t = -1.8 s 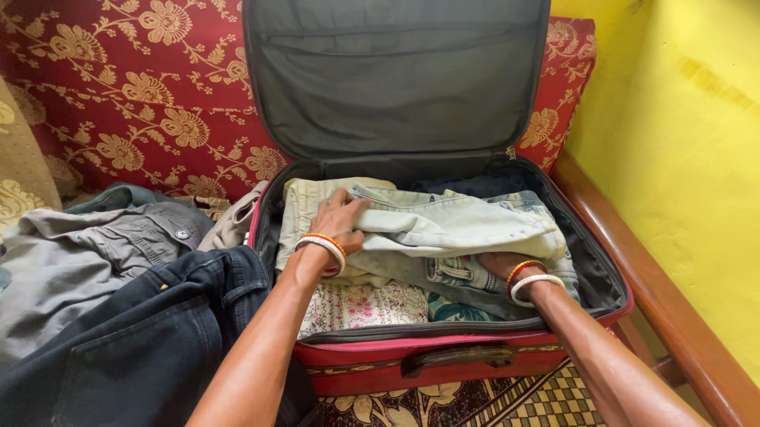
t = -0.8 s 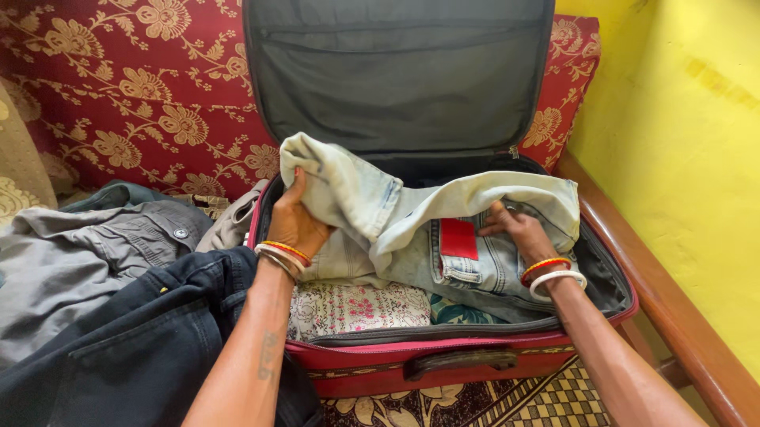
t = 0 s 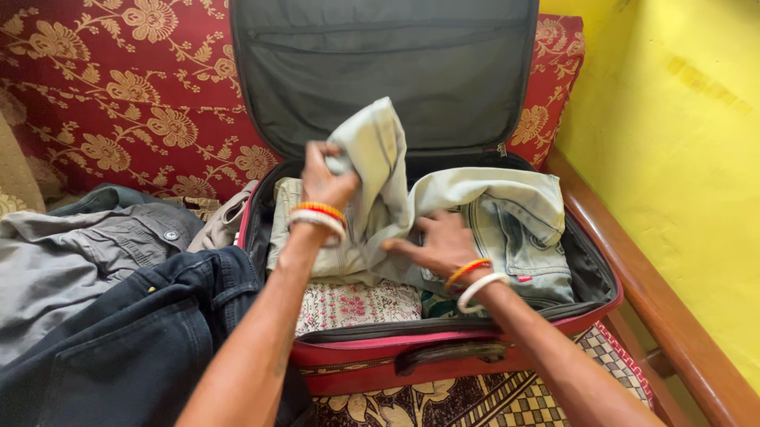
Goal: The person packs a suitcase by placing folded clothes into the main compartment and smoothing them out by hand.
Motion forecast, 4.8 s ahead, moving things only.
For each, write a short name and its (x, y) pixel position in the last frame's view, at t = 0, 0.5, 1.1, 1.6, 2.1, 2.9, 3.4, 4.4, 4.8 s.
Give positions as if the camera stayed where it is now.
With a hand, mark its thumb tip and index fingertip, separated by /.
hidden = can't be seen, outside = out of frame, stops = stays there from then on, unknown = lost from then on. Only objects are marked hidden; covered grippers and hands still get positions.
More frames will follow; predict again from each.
light blue faded jeans: (439, 219) (432, 214) (416, 224) (441, 231) (441, 226) (451, 234) (456, 231) (447, 228) (449, 231)
left hand: (354, 171)/(335, 147) (294, 162)/(256, 156) (240, 166)/(215, 188) (393, 217)/(405, 210) (398, 216)/(382, 206) (366, 201)/(354, 169) (401, 212)/(395, 187) (469, 247)/(467, 237) (475, 245)/(466, 230)
right hand: (388, 247)/(414, 227) (437, 184)/(432, 164) (429, 201)/(414, 215) (496, 173)/(486, 186) (480, 173)/(482, 171) (499, 275)/(476, 269) (414, 199)/(419, 182) (534, 233)/(558, 215) (557, 239)/(564, 223)

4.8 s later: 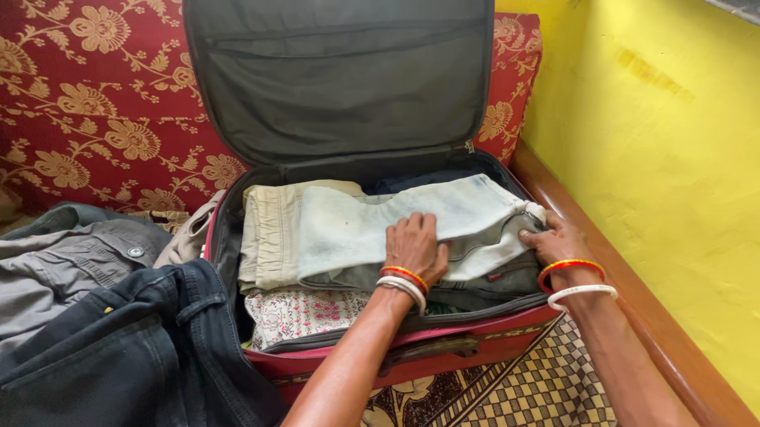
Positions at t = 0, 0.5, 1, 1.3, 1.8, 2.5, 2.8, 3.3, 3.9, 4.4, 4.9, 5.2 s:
light blue faded jeans: (416, 231) (418, 236) (414, 236) (415, 231) (394, 228) (336, 228) (324, 222) (312, 234) (387, 241) stops
left hand: (440, 244)/(431, 229) (441, 194)/(441, 193) (490, 234)/(498, 200) (461, 251)/(440, 183) (353, 136)/(332, 118) (71, 110)/(93, 116) (56, 123)/(81, 130) (5, 152)/(48, 152) (341, 238)/(333, 187) (278, 225)/(246, 200) (292, 238)/(238, 198) (263, 216)/(237, 201)
right hand: (520, 232)/(526, 217) (530, 217)/(530, 209) (526, 194)/(516, 189) (519, 164)/(540, 130) (366, 99)/(356, 71) (307, 264)/(308, 239) (310, 261)/(311, 253) (254, 273)/(261, 247) (370, 184)/(338, 195) (368, 229)/(380, 210) (319, 275)/(324, 230) (341, 287)/(329, 240)

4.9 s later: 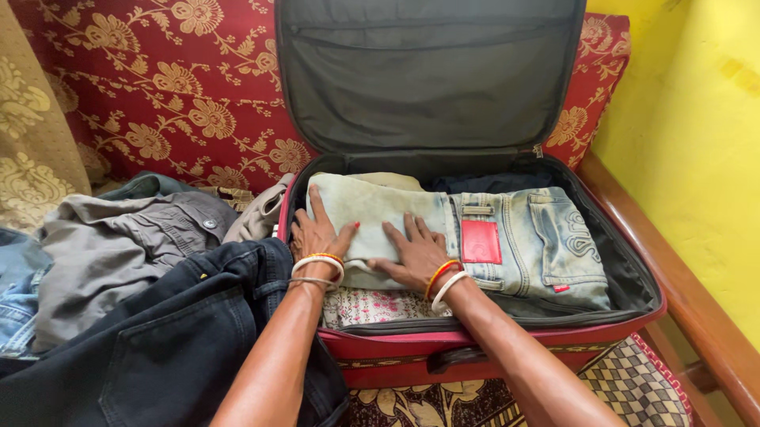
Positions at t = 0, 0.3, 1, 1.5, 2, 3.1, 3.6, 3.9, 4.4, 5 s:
left hand: (357, 226)/(310, 181) (333, 201)/(309, 184) (335, 202)/(300, 206) (335, 197)/(308, 210) (326, 203)/(305, 208) (359, 215)/(333, 178) (362, 215)/(334, 179) (402, 239)/(399, 204) (408, 249)/(409, 218) (406, 248)/(408, 218)
right hand: (380, 265)/(388, 221) (400, 279)/(392, 232) (385, 259)/(390, 235) (384, 263)/(388, 227) (385, 248)/(392, 220) (366, 243)/(373, 206) (423, 251)/(423, 219) (419, 247)/(420, 215) (447, 220)/(469, 190) (485, 205)/(505, 182)

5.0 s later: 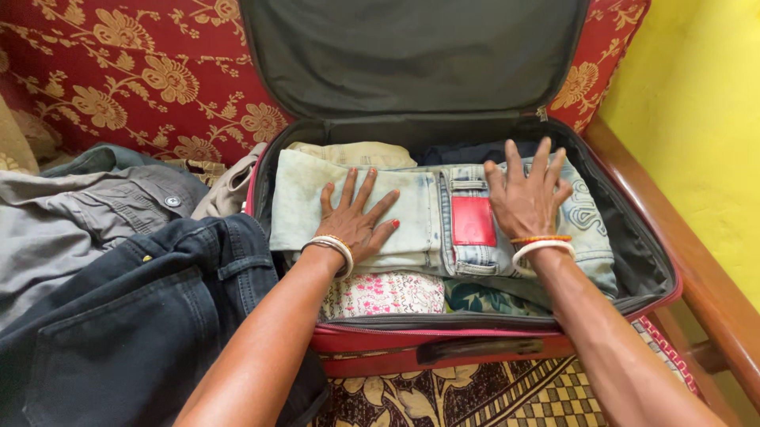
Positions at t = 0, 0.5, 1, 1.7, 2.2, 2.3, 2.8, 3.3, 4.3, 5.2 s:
light blue faded jeans: (439, 219) (439, 221) (439, 220) (433, 220) (436, 224) (440, 220) (442, 226) (501, 224) (414, 216) (407, 224)
left hand: (394, 226)/(396, 193) (358, 190)/(331, 154) (412, 231)/(412, 193) (321, 205)/(268, 174) (321, 207)/(287, 207) (314, 207)/(289, 208) (222, 135)/(167, 113) (528, 194)/(478, 142) (291, 177)/(336, 188) (403, 187)/(393, 149)
right hand: (481, 176)/(504, 150) (469, 192)/(496, 167) (469, 191)/(496, 166) (458, 275)/(470, 208) (523, 209)/(516, 195) (569, 180)/(564, 175) (639, 153)/(639, 137) (657, 175)/(657, 165) (337, 220)/(359, 174) (407, 225)/(410, 188)

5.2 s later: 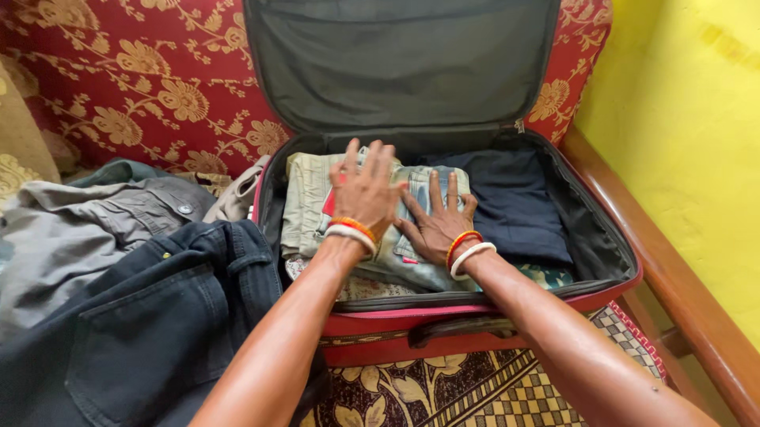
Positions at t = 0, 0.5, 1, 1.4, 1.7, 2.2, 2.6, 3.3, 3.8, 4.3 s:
light blue faded jeans: (401, 222) (400, 226) (399, 223) (400, 223) (400, 223) (401, 224) (399, 224) (402, 223) (403, 220) (485, 201)
left hand: (396, 188)/(386, 154) (392, 210)/(389, 172) (382, 197)/(366, 159) (384, 199)/(367, 165) (387, 195)/(372, 162) (402, 208)/(392, 169) (390, 206)/(389, 167) (389, 194)/(360, 158) (378, 195)/(332, 182) (443, 175)/(390, 166)
right hand: (401, 224)/(404, 190) (402, 218)/(399, 186) (404, 204)/(402, 176) (415, 191)/(422, 163) (418, 189)/(423, 162) (419, 186)/(425, 161) (389, 210)/(387, 176) (438, 168)/(449, 159) (437, 182)/(478, 186) (515, 153)/(523, 155)

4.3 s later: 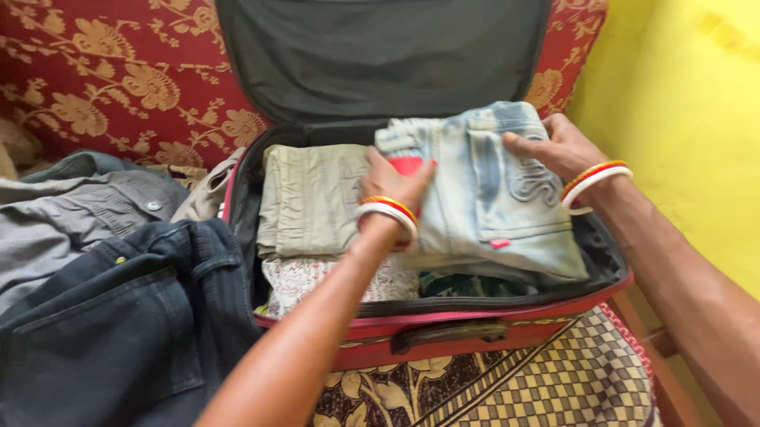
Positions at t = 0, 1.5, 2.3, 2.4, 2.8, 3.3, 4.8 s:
light blue faded jeans: (475, 196) (497, 240) stops
left hand: (432, 169)/(377, 158) (503, 291)/(490, 195) (495, 280)/(494, 205) (506, 230)/(486, 181) (491, 229)/(476, 183) (490, 219)/(472, 172) (498, 242)/(490, 194)
right hand: (507, 146)/(515, 149) (496, 216)/(499, 179) (497, 208)/(500, 176) (497, 208)/(500, 176) (497, 201)/(501, 171) (496, 198)/(495, 171) (495, 188)/(500, 168)

